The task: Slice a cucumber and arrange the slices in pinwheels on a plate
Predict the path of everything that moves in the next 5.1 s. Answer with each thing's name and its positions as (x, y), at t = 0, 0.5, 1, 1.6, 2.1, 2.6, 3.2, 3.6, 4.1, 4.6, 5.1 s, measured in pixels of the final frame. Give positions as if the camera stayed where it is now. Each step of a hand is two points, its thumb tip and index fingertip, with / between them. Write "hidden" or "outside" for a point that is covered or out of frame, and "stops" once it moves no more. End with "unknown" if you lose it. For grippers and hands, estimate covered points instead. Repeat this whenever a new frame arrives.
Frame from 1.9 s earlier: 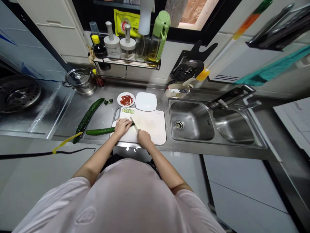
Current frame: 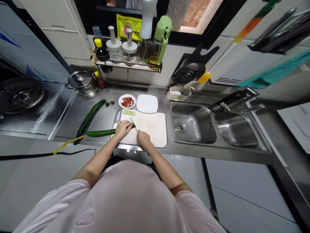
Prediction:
kitchen knife with black handle: (135, 127) (134, 124) (136, 129) (137, 130) (135, 126) (136, 130) (138, 133) (139, 134) (144, 130) (145, 131) (146, 133)
left hand: (132, 126)/(133, 125) (132, 126)/(133, 125) (132, 126)/(133, 125) (132, 126)/(133, 125) (132, 126)/(133, 125) (132, 126)/(133, 125) (132, 126)/(133, 125) (132, 126)/(133, 125) (132, 125)/(132, 124) (138, 126)/(138, 122) (140, 128)/(141, 126)
right hand: (140, 135)/(138, 134) (139, 133)/(137, 131) (141, 138)/(140, 137) (141, 138)/(140, 137) (139, 135)/(138, 133) (141, 138)/(140, 137) (144, 144)/(142, 142) (144, 145)/(144, 144) (149, 138)/(150, 137) (151, 139)/(152, 131) (151, 139)/(152, 131)

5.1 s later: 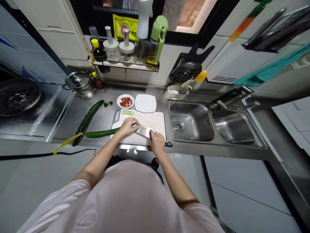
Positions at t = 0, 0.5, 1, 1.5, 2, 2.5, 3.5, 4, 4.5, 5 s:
kitchen knife with black handle: (145, 132) (148, 130) (149, 129) (150, 129) (149, 129) (146, 128) (137, 126) (135, 126) (135, 126) (137, 130)
thin round cucumber slice: (138, 126) (135, 118) (135, 114) stops
left hand: (138, 127)/(139, 126) (134, 119)/(134, 118) (132, 113)/(133, 111) (133, 112)/(133, 113) (131, 113)/(131, 113) (123, 121)/(123, 120) (131, 126)/(132, 125) stops
right hand: (150, 138)/(151, 130) (155, 138)/(156, 132) (156, 138)/(157, 132) (156, 138)/(157, 132) (156, 138)/(156, 132) (153, 137)/(153, 131) (141, 133)/(141, 133) (140, 134)/(139, 134) (140, 135)/(140, 134) (142, 139)/(141, 139)

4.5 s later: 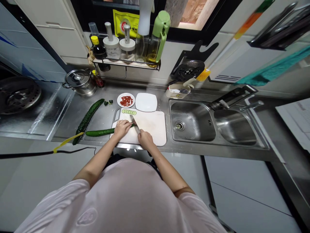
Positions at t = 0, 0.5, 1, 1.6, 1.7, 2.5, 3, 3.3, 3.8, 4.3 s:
kitchen knife with black handle: (136, 126) (137, 129) (138, 130) (134, 125) (134, 125) (134, 126) (132, 121) (135, 128) (135, 127) (134, 126)
right hand: (141, 134)/(140, 134) (143, 138)/(142, 138) (142, 138)/(141, 138) (139, 132)/(138, 132) (138, 132)/(137, 131) (139, 133)/(138, 133) (135, 127)/(134, 126) (140, 135)/(139, 135) (139, 135)/(138, 135) (139, 134)/(138, 134)

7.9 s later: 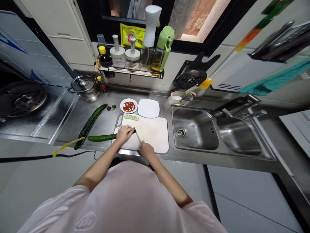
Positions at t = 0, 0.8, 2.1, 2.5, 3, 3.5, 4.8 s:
kitchen knife with black handle: (138, 136) (136, 133) (145, 133) (146, 134) (148, 137) (151, 135) (151, 135)
thin round cucumber slice: hidden hidden hidden (141, 129) (140, 128) (138, 120) (139, 120)
left hand: (134, 131)/(135, 130) (133, 131)/(135, 131) (130, 127)/(132, 126) (139, 128)/(140, 125) (138, 128)/(139, 127) (136, 120)/(138, 118) (133, 123)/(133, 120)
right hand: (143, 147)/(142, 146) (141, 142)/(140, 141) (153, 142)/(152, 139) (152, 141)/(153, 134) (156, 146)/(157, 138) stops

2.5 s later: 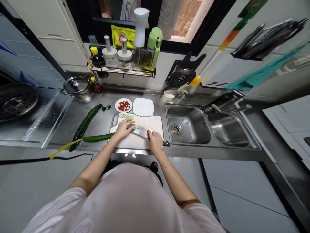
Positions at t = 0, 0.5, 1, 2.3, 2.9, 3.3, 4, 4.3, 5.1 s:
kitchen knife with black handle: (142, 132) (144, 134) (147, 133) (146, 133) (143, 133) (143, 131) (135, 132) stops
thin round cucumber slice: (137, 127) (135, 126) (134, 118) stops
left hand: (134, 126)/(135, 123) (134, 126)/(134, 126) (131, 119)/(133, 117) (128, 121)/(129, 119) (129, 129)/(129, 127) stops
right hand: (148, 138)/(148, 131) (152, 142)/(152, 136) (154, 142)/(154, 136) (153, 141)/(154, 137) (149, 140)/(149, 139) (146, 139)/(146, 141) (138, 140)/(139, 139) stops

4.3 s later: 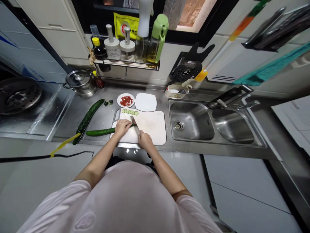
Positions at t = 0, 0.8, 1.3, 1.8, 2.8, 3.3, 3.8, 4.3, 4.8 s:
right hand: (140, 135)/(140, 134) (140, 135)/(140, 135) (140, 135)/(140, 135) (142, 138)/(141, 138) (140, 135)/(139, 135) (137, 130)/(137, 129) (140, 134)/(139, 133) (138, 131)/(136, 129) (139, 133)/(137, 132)

